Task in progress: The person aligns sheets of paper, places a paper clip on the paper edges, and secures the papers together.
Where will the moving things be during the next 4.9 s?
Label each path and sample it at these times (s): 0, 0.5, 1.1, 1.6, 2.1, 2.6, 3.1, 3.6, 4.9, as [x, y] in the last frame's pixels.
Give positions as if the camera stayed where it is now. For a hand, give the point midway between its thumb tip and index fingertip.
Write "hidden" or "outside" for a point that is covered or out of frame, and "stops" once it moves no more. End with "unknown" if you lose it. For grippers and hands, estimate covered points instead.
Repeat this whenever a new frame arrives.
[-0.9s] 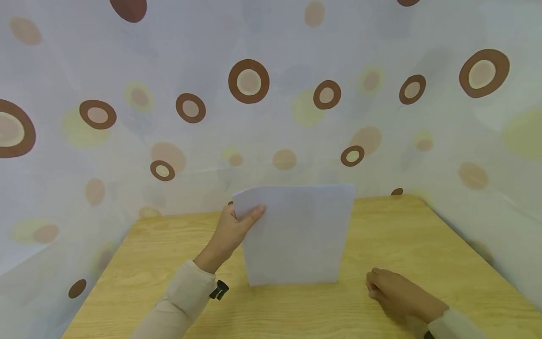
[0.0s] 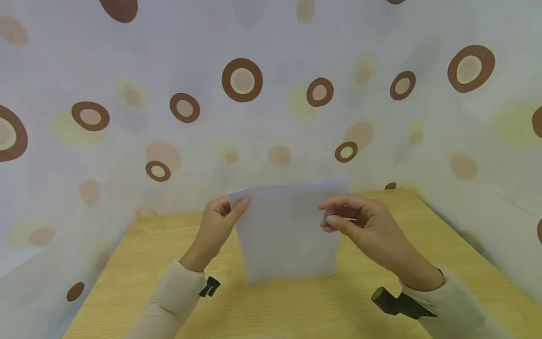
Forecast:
small blue paper clip: [325, 221] [304, 213] [265, 186] [244, 189] [244, 190] [245, 190] [245, 191] [248, 193] [235, 189]
left hand: [257, 201] [253, 204] [254, 201] [255, 201] [255, 204] [255, 204] [252, 207] [254, 204] [244, 196]
right hand: [330, 213] [314, 207] [274, 185] [252, 186] unknown

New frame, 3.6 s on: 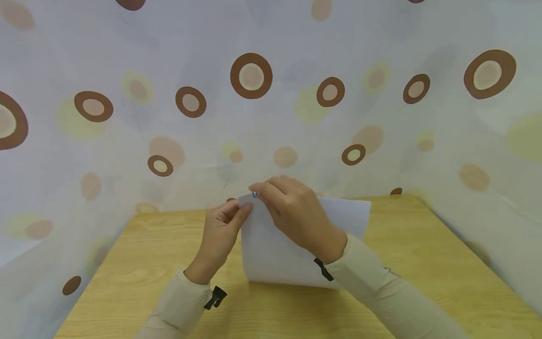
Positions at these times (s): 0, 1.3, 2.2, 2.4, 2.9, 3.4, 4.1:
stack of white paper sheets: [298, 244] [287, 238] [297, 234] [299, 231] [303, 236] [302, 253] [302, 263]
small blue paper clip: [255, 194] [241, 188] [243, 184] [245, 183] [260, 171] [266, 195] [267, 219]
left hand: [260, 206] [250, 197] [255, 202] [264, 225] [270, 256] [274, 259] [269, 267]
right hand: [263, 192] [311, 171] [339, 238] [341, 238] [343, 238] [342, 253] [338, 257]

